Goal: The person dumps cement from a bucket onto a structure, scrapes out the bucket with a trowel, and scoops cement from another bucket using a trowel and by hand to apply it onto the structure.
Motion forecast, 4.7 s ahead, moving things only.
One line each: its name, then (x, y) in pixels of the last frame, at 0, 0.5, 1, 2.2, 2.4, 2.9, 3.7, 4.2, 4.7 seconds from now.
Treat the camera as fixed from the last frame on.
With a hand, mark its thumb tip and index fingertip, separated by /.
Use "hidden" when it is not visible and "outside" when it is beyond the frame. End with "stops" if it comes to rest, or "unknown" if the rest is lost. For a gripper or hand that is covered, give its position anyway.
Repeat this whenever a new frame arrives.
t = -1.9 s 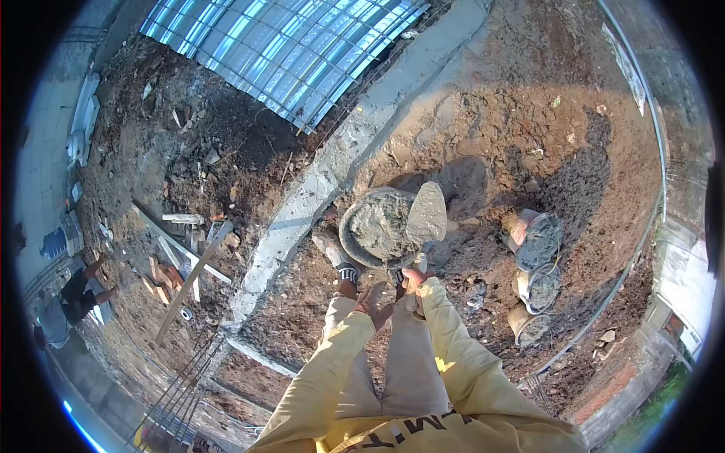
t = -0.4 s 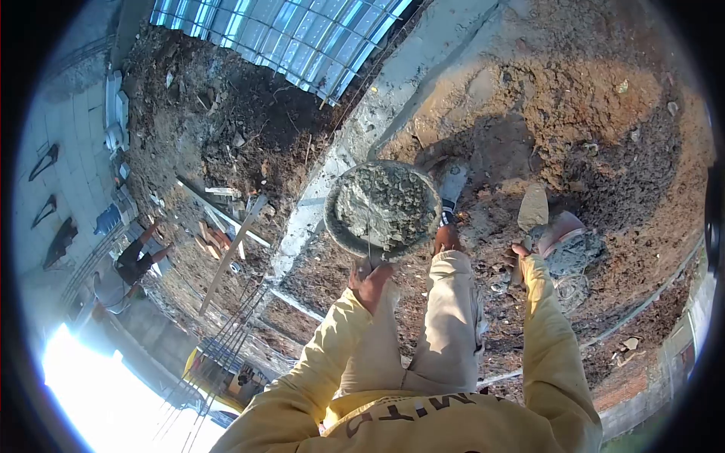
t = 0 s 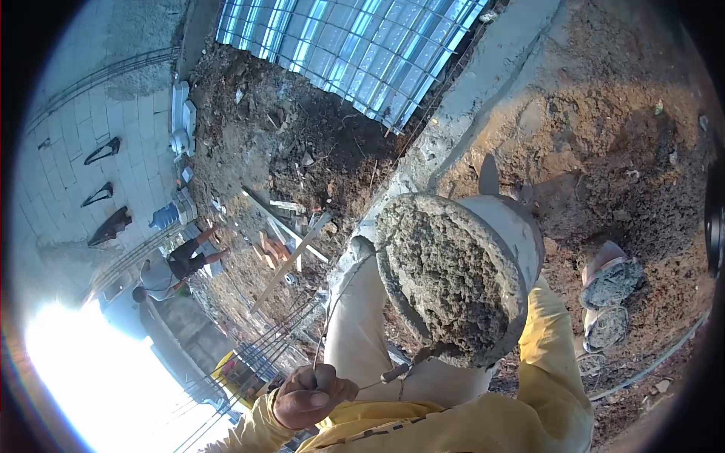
metal trowel with wooden handle: (489, 178) (460, 149) (393, 71) (360, 61) (337, 82) (373, 137) (252, 198) (260, 184) (279, 189)
grey-white cement bucket with wire handle: (459, 277) (402, 212) (375, 130) (357, 127) (313, 147) (248, 179) (285, 199) (277, 190) (274, 184)
left hand: (316, 398)/(312, 398) (312, 256)/(304, 249) (335, 147)/(341, 152) (311, 151)/(315, 160) (261, 177)/(258, 187) (248, 196)/(250, 207) (270, 235)/(280, 235) (262, 223)/(269, 217) (258, 215)/(264, 207)
right hand: (519, 232)/(512, 236) (464, 205)/(460, 208) (385, 92)/(404, 92) (359, 82)/(376, 78) (340, 108)/(344, 111) (369, 166)/(385, 159) (261, 206)/(258, 197) (265, 189)/(266, 180) (279, 191)/(284, 191)

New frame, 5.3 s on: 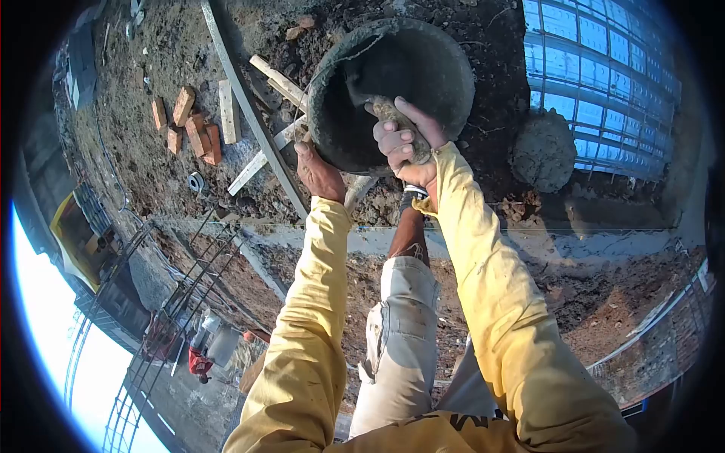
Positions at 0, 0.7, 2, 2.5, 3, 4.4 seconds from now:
metal trowel with wooden handle: (372, 102) (389, 100) (440, 54) (460, 64) (414, 106) (593, 211)
grey-white cement bucket with wire handle: (391, 95) (415, 86) (420, 88) (431, 90) (413, 92) (422, 88)
left hand: (296, 145)/(317, 126) (323, 96)/(345, 89) (359, 88)/(363, 83) (398, 99)/(389, 86) (325, 107)/(339, 99) (359, 93)/(334, 84)
right hand: (399, 99)/(392, 117) (427, 145)/(418, 114) (472, 98)/(467, 71) (482, 105)/(476, 90) (448, 130)/(446, 123) (566, 232)/(578, 231)

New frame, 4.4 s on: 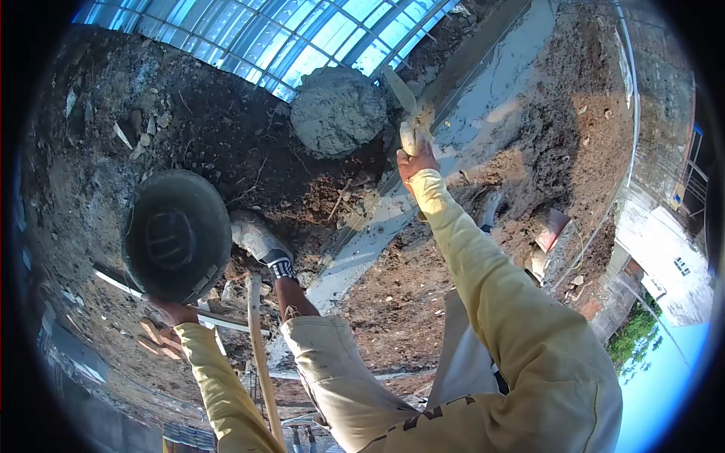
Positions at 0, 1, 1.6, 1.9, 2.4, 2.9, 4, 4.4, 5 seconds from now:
metal trowel with wooden handle: (403, 102) (373, 105) (316, 131) (334, 130) (370, 115) (352, 133) (375, 134) (343, 127) (316, 104)
right hand: (401, 153)/(417, 133) (384, 121)/(400, 115) (340, 157)/(353, 147) (360, 144)/(368, 135) (374, 132)/(385, 131) (348, 161)/(363, 164) (370, 146)/(352, 150) (353, 137)/(333, 141) (305, 120)/(287, 128)

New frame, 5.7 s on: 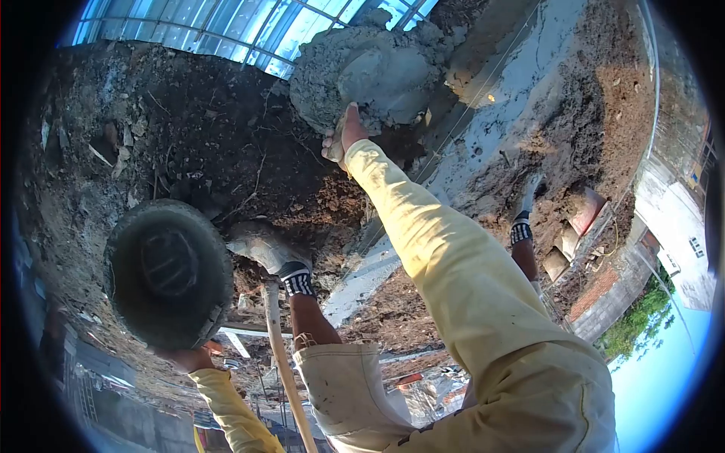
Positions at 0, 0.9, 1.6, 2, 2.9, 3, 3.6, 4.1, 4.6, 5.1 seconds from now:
metal trowel with wooden handle: (360, 86) (328, 91) (373, 120) (418, 89) (377, 67) (358, 79) (417, 102) (380, 107) (369, 111) (328, 87)
left hand: (150, 350)/(155, 324) (153, 351)/(161, 327) (165, 344)/(162, 341) (160, 346)/(162, 332) (162, 349)/(165, 334) (163, 350)/(168, 339) (158, 352)/(158, 339) (158, 351)/(158, 337) stops
right hand: (356, 104)/(337, 119) (370, 102)/(379, 86) (403, 121)/(410, 103) (446, 78)/(451, 62) (424, 75)/(434, 54) (400, 90)/(410, 68) (437, 105)/(445, 85) (395, 120)/(407, 106) (379, 128)/(404, 113) (351, 113)/(379, 93)

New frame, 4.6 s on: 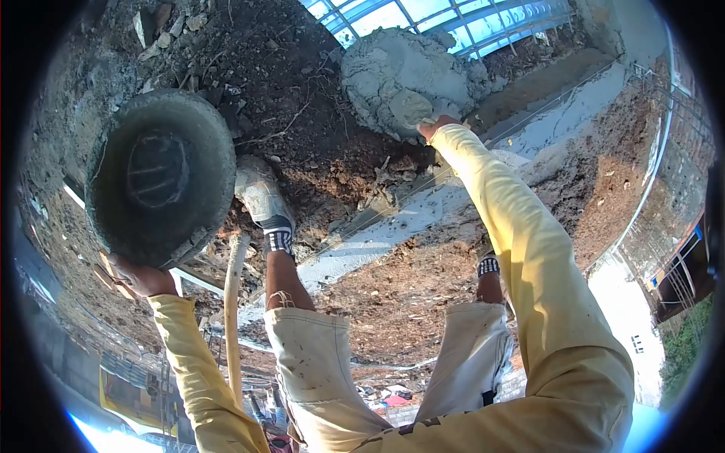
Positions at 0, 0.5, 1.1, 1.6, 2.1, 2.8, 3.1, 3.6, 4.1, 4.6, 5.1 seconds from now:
metal trowel with wooden handle: (412, 110) (396, 74) (417, 124) (417, 121) (420, 137) (472, 184) (494, 222) (551, 307) (559, 336) (560, 292) (568, 286)
grey-white cement bucket with wire handle: (161, 180) (169, 183) (163, 184) (156, 181) (192, 156) (82, 230) (69, 260) (70, 247) (71, 234) stops
left hand: (111, 260)/(116, 243) (113, 259)/(119, 240) (112, 260)/(114, 244) (113, 255)/(119, 239) (114, 264)/(119, 249) (50, 324)/(56, 300) unknown
right hand: (417, 128)/(438, 125) (409, 103)/(432, 99) (436, 132)/(450, 135) (424, 132)/(417, 152) (431, 146)/(419, 169) (485, 231)/(481, 218) (492, 264)/(483, 263) (529, 337)/(529, 333) (550, 336)/(543, 338) (550, 306)/(546, 302) (557, 302)/(552, 300)

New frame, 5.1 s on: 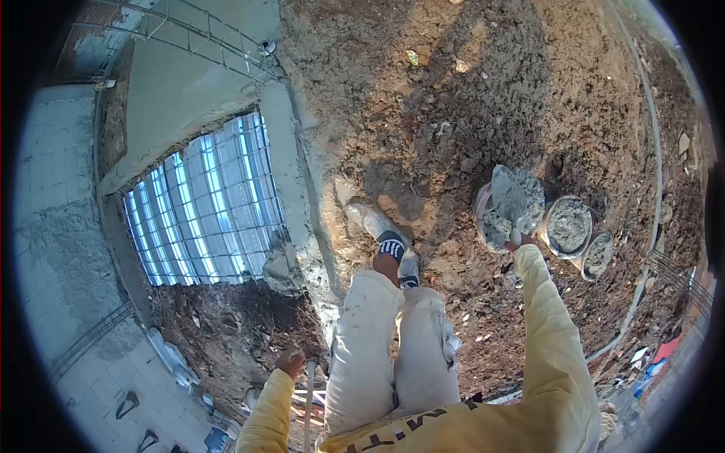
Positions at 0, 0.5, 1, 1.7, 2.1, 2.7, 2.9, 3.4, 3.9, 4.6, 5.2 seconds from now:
metal trowel with wooden handle: (512, 202) (498, 175) (385, 130) (298, 121) (302, 72) (328, 122) (372, 110) (359, 140) (364, 139) (283, 132) (230, 119)
reddish cement bucket with yellow handle: (501, 220) (501, 220) (501, 220) (373, 180) (369, 173) (368, 153) (365, 149) (369, 150) (377, 157) (384, 171) (387, 164)
left hand: (302, 351)/(301, 354) (306, 330)/(308, 330) (342, 284)/(338, 282) (370, 157)/(366, 151) (329, 123)/(343, 134) (296, 195)/(307, 193) (292, 200)/(297, 197) (289, 202)/(306, 198) stops
right hand: (501, 246)/(516, 238) (494, 214)/(512, 211) (391, 183)/(402, 181) (311, 148)/(327, 149) (333, 59)/(328, 55) (352, 99)/(345, 91) (395, 97)/(388, 89) (366, 150)/(370, 144) (372, 145)/(368, 133) (296, 120)/(299, 120) (232, 126)/(237, 124)

